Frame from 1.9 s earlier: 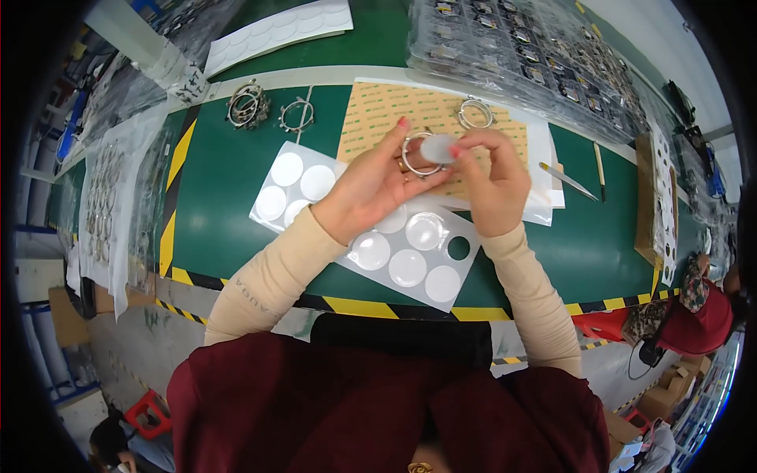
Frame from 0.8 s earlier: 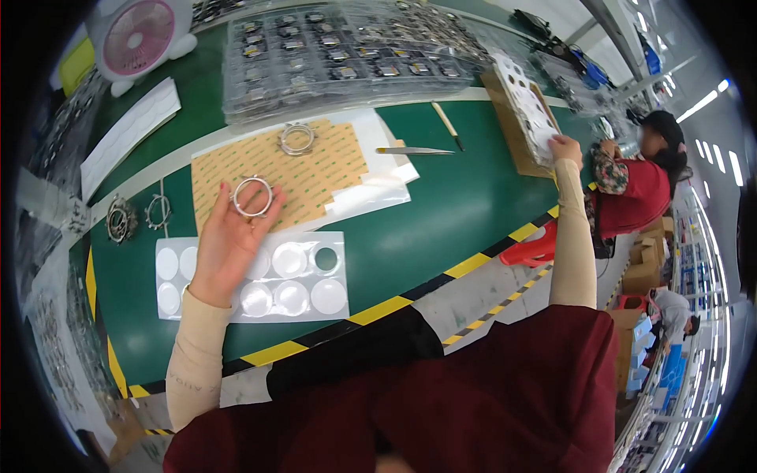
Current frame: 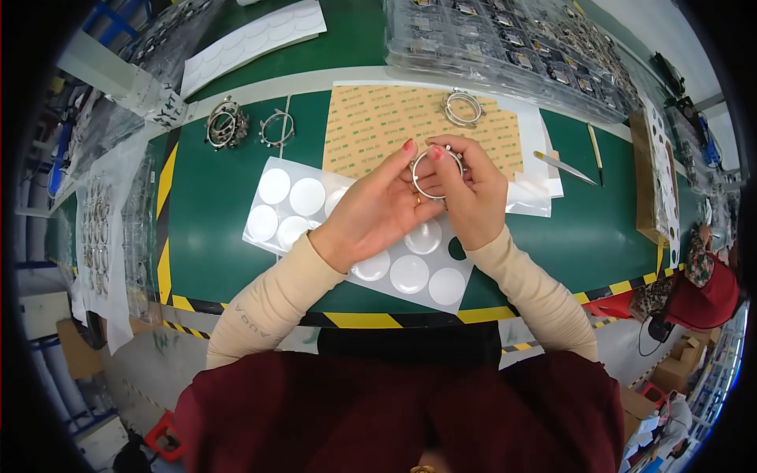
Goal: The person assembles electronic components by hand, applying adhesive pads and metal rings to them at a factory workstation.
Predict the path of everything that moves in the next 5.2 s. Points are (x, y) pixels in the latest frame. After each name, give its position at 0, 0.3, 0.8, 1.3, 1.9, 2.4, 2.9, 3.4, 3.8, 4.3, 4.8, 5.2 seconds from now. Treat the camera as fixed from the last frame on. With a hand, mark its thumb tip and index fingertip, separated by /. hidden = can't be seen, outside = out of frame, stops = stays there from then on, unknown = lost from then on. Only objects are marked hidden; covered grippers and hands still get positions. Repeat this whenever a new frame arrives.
silver metal ring: (436, 173) (441, 172) (450, 184) (435, 192) (438, 179) (444, 179) (444, 174) (400, 191) (415, 185) (413, 183) (433, 166) (432, 158)
left hand: (406, 140)/(445, 148) (414, 143)/(448, 147) (422, 155)/(459, 160) (416, 150)/(453, 161) (417, 154)/(445, 158) (421, 157)/(452, 158) (419, 158)/(455, 153) (385, 150)/(420, 158) (398, 151)/(423, 159) (394, 150)/(421, 156) (413, 156)/(443, 147) (398, 142)/(435, 142)
right hand: (434, 156)/(428, 141) (461, 145)/(436, 138) (450, 162)/(443, 147) (447, 162)/(438, 148) (443, 166)/(433, 149) (444, 165)/(438, 146) (465, 164)/(447, 134) (418, 180)/(411, 164) (423, 176)/(420, 170) (420, 175)/(419, 165) (451, 166)/(438, 134) (434, 167)/(447, 127)

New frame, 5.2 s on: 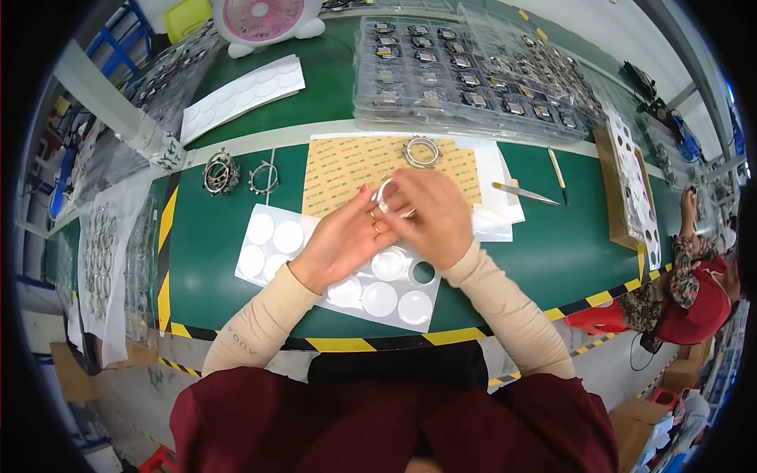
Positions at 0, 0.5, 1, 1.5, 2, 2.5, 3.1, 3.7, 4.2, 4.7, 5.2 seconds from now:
silver metal ring: (396, 197) (424, 147) stops
silver metal ring: (264, 179) (264, 179) (264, 179) (309, 184) (363, 191) (377, 204) (384, 204) (387, 208) (387, 210) (387, 211) (381, 200)
white round adhesive pad: (389, 263) (389, 263) (385, 262) (375, 311) (414, 168) (378, 196) (379, 202) (380, 208) (382, 209) (381, 211) (376, 199)
left hand: (363, 185)/(398, 182) (359, 254)/(359, 236) (362, 273)/(353, 256) (273, 169)/(284, 156) (347, 197)/(359, 191) (351, 173)/(384, 177) (359, 177)/(384, 179) (363, 179)/(386, 183) (365, 181)/(392, 188) (364, 182)/(389, 186) (358, 175)/(381, 178)
right hand: (398, 205)/(405, 169) (408, 204)/(419, 172) (389, 269)/(360, 231) (378, 310)/(375, 299) (402, 179)/(394, 176) (388, 195)/(392, 194) (389, 202)/(400, 188) (377, 198)/(386, 186) (372, 208)/(374, 195) (374, 213)/(376, 194) (394, 200)/(394, 169)

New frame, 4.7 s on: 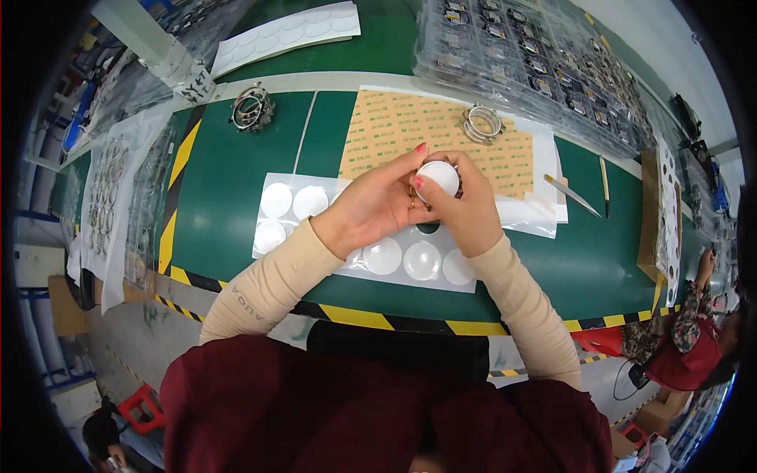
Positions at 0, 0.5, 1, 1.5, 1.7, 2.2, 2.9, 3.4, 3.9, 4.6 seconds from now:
silver metal ring: (436, 183) (434, 169) (412, 158) (406, 157) (434, 160) (435, 174) (441, 172) (456, 168) (455, 178) (430, 192)
white round adhesive pad: (436, 182) (430, 168) (589, 152) (670, 240) hidden hidden hidden hidden hidden hidden
left hand: (418, 146)/(443, 156) (412, 137)/(435, 146) (387, 136)/(396, 156) (381, 131)/(407, 147) (399, 127)/(435, 145) (411, 142)/(441, 152) (412, 142)/(447, 153) (425, 153)/(457, 153) (418, 149)/(453, 162) (422, 155)/(451, 169)
right hand: (421, 182)/(426, 162) (444, 173)/(451, 139) (601, 168)/(611, 165) (673, 243)/(685, 239) (627, 190)/(644, 168) (436, 162)/(429, 140) (456, 166)/(440, 138) (461, 157)/(448, 138) (450, 166)/(443, 150) (433, 182)/(431, 163)

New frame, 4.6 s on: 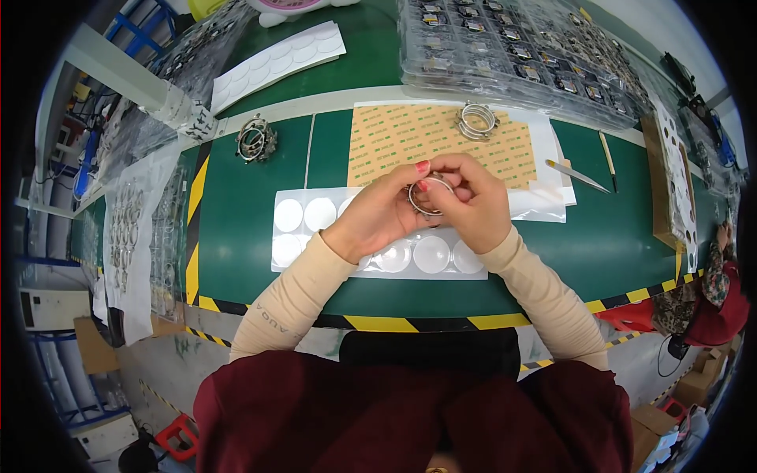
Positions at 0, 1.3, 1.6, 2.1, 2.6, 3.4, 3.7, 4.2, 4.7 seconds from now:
silver metal ring: (431, 195) (482, 116) (493, 114) (495, 115) (486, 116) (478, 125) stops
white round adhesive pad: hidden (395, 214) (395, 214) (395, 214) (395, 214) (395, 214) (412, 227) (415, 228) (390, 279)
sheet of round white pads: (378, 234) (378, 234) (379, 231) (380, 234) (380, 234) (380, 234) (391, 248) (399, 249) (387, 237)
left hand: (419, 162)/(449, 170) (401, 156)/(411, 132) (386, 212)/(375, 196) (374, 252)/(358, 227) (375, 251)/(357, 228) (378, 251)/(360, 232) (391, 260)/(374, 245) (374, 242)/(373, 231) (265, 152)/(265, 141)
right hand: (434, 185)/(428, 167) (484, 129)/(487, 83) (435, 179)/(437, 142) (496, 126)/(503, 123) (484, 133)/(499, 124) (464, 154)/(471, 124) (411, 240)/(402, 200) (430, 225)/(424, 210) (402, 280)/(397, 272)

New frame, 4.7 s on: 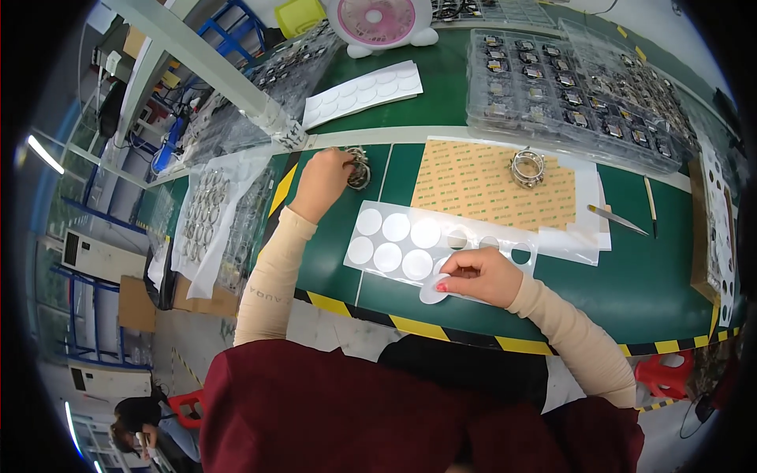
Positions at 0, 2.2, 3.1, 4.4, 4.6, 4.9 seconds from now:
dark metal ring: (355, 163) (484, 213) (482, 215) (480, 204) (465, 205) (481, 206)
white round adhesive pad: (435, 289) (482, 213) (480, 216) (482, 205) (622, 182) (731, 254)
left hand: (348, 168)/(349, 159) (464, 183)/(484, 190) (462, 185)/(484, 194) (456, 189)/(477, 201) (445, 192)/(452, 207) (458, 190)/(467, 205)
right hand: (445, 291)/(442, 284) (484, 215)/(496, 210) (466, 218)/(471, 204) (497, 216)/(500, 207) (637, 189)/(640, 185) (733, 247)/(739, 248)

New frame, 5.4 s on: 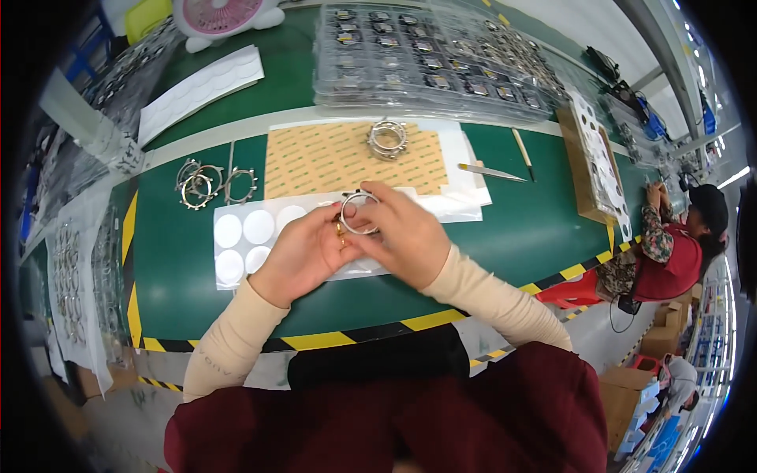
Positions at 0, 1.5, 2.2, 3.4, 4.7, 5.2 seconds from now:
dark metal ring: (361, 213) (383, 139) stops
silver metal ring: (240, 184) (240, 184) (330, 191) (344, 200) (344, 209) (332, 196)
white round adhesive pad: hidden (327, 251) (371, 166) (343, 200) (343, 207) (338, 197)
sheet of round white pads: (317, 240) (327, 264) stops
left hand: (330, 196)/(355, 204) (292, 254)/(289, 240) (316, 178)/(338, 172) (318, 172)/(343, 175) (319, 178)/(348, 182) (308, 173)/(334, 175)
right hand: (363, 239)/(368, 204) (346, 250)/(337, 246) (376, 166)/(366, 161) (342, 198)/(352, 183) (334, 215)/(331, 194) (352, 197)/(349, 164)

